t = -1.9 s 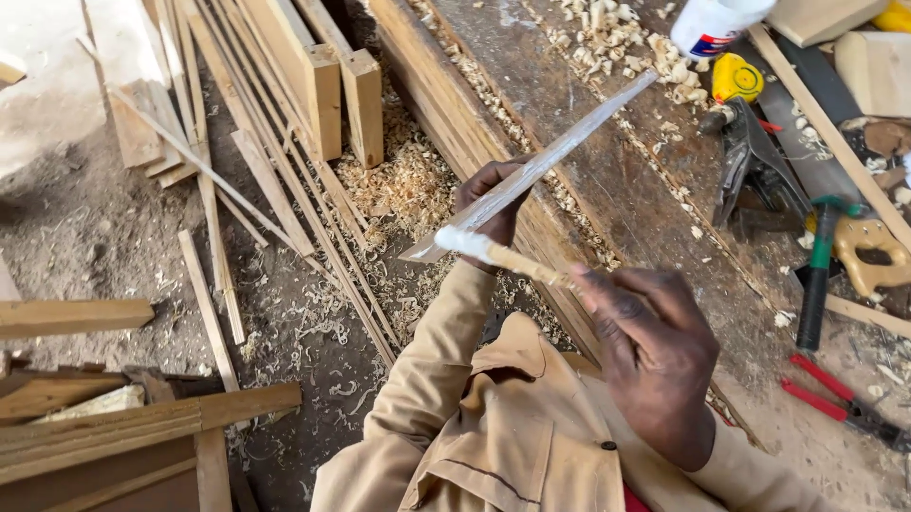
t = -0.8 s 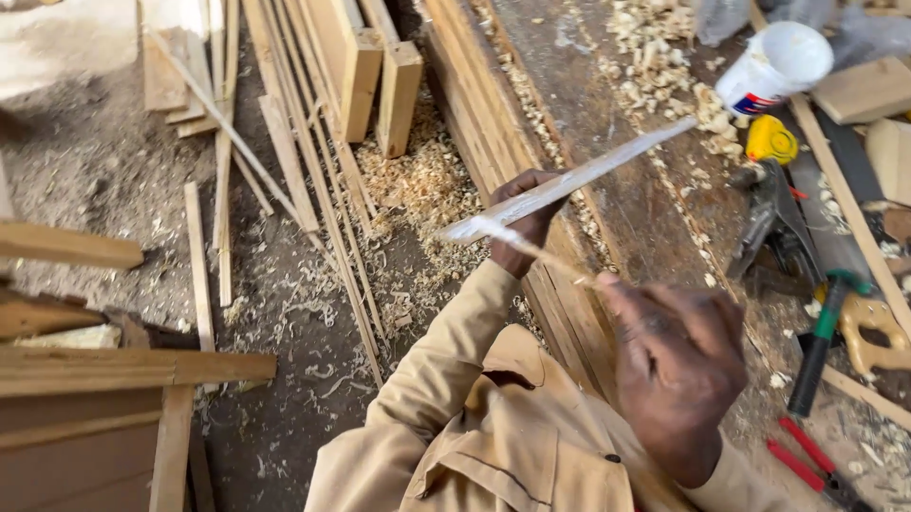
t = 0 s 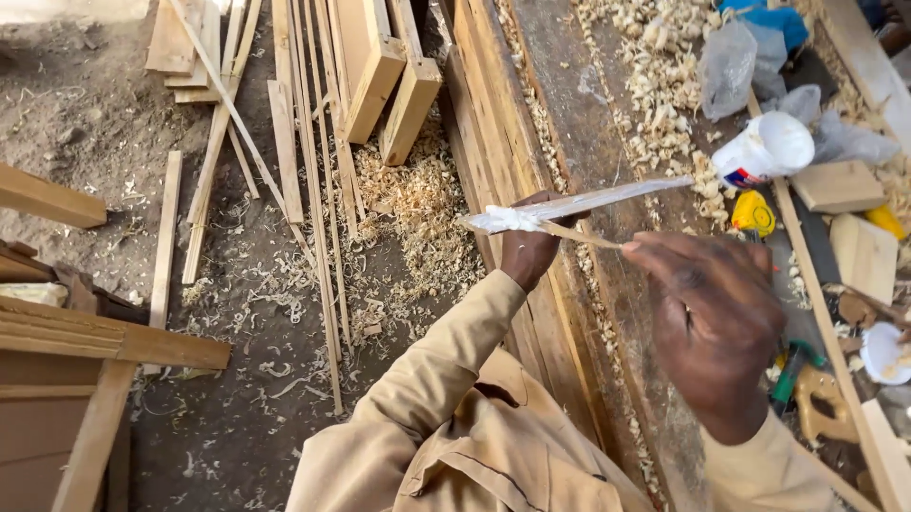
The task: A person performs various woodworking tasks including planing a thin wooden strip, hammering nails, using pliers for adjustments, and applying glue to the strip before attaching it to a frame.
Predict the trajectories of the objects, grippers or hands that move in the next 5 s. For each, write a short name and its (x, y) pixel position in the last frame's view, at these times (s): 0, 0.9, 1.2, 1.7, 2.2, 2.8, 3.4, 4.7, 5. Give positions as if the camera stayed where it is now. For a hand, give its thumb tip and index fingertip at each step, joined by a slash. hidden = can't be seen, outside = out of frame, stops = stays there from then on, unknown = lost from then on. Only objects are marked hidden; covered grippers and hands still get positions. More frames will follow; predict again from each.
thin wooden strip with mitred end: (576, 203) (574, 190) (553, 190) (537, 214) (547, 225) (550, 224) (531, 224) (510, 216) (513, 209)
small wooden glue applicator stick: (561, 230) (476, 205) (508, 202) (612, 209) (602, 232) (626, 236) (633, 224) (724, 190) (700, 195)
left hand: (577, 204)/(578, 213) (571, 195)/(572, 188) (561, 196)/(558, 181) (541, 224)/(539, 218) (521, 227)/(519, 230) (531, 241)/(523, 232) (497, 245)/(492, 232) (465, 229)/(457, 220) (465, 220)/(464, 210)
right hand: (659, 249)/(644, 247) (604, 181)/(581, 180) (621, 195)/(586, 189) (645, 265)/(635, 229) (610, 308)/(589, 273) (630, 295)/(606, 264) (639, 283)/(617, 258) (709, 241)/(704, 221) (692, 243)/(683, 225)

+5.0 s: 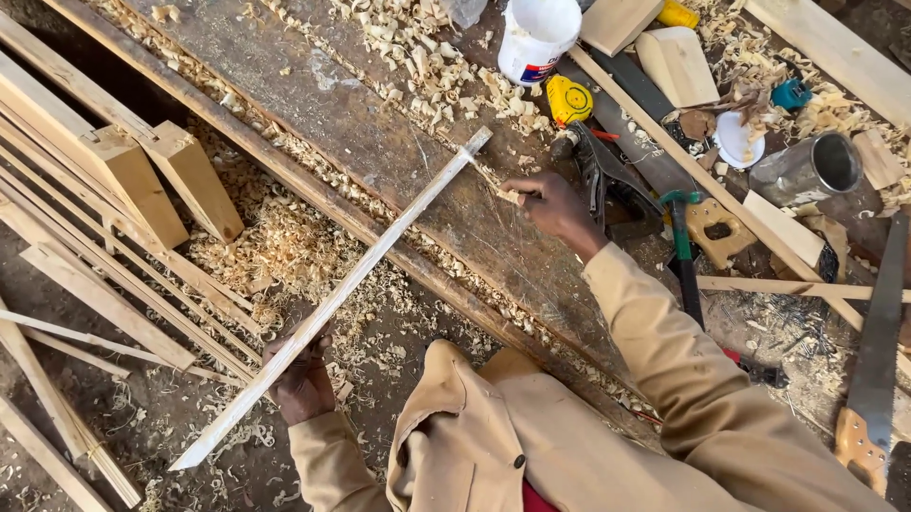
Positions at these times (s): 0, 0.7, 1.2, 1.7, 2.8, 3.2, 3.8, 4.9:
thin wooden strip with mitred end: (339, 294) (339, 289) (333, 287) (329, 286) (318, 278) (311, 256) (265, 246) (300, 213)
small wooden glue applicator stick: (491, 176) (451, 220) (516, 146) (512, 150) (557, 98) (551, 36) stops
small pale wood shaving: hidden hidden hidden hidden hidden hidden (349, 126) (274, 292)
left hand: (298, 349)/(288, 343) (306, 345)/(289, 339) (299, 339)/(285, 336) (291, 334)/(282, 337) (279, 317)/(269, 320) (283, 285)/(276, 284) (262, 256)/(266, 255) (280, 238)/(286, 239)
right hand: (524, 199)/(505, 184) (492, 231)/(469, 223) (554, 175)/(532, 154) (547, 173)/(523, 161) (583, 127)/(565, 110) (560, 28)/outside (359, 127)/(347, 116) (279, 296)/(265, 290)

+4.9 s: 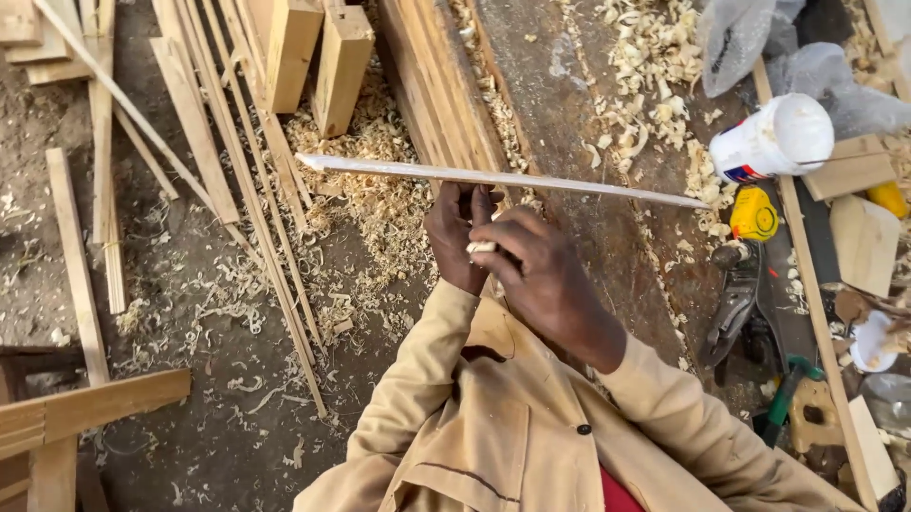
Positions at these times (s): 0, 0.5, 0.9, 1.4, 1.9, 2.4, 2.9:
thin wooden strip with mitred end: (501, 178) (510, 181) (483, 175) (480, 332) outside outside outside
green and black claw hammer: (781, 401) (781, 401) (781, 401) (683, 491) outside outside outside
small pale wood shaving: (481, 247) (492, 262) hidden hidden hidden hidden hidden
left hand: (469, 188)/(471, 192) (484, 189)/(486, 193) (364, 194)/(356, 173) (359, 332)/(362, 339) outside outside outside
right hand: (483, 254)/(474, 240) (498, 262)/(488, 253) (590, 319)/(594, 297) (693, 393)/(686, 383) unknown

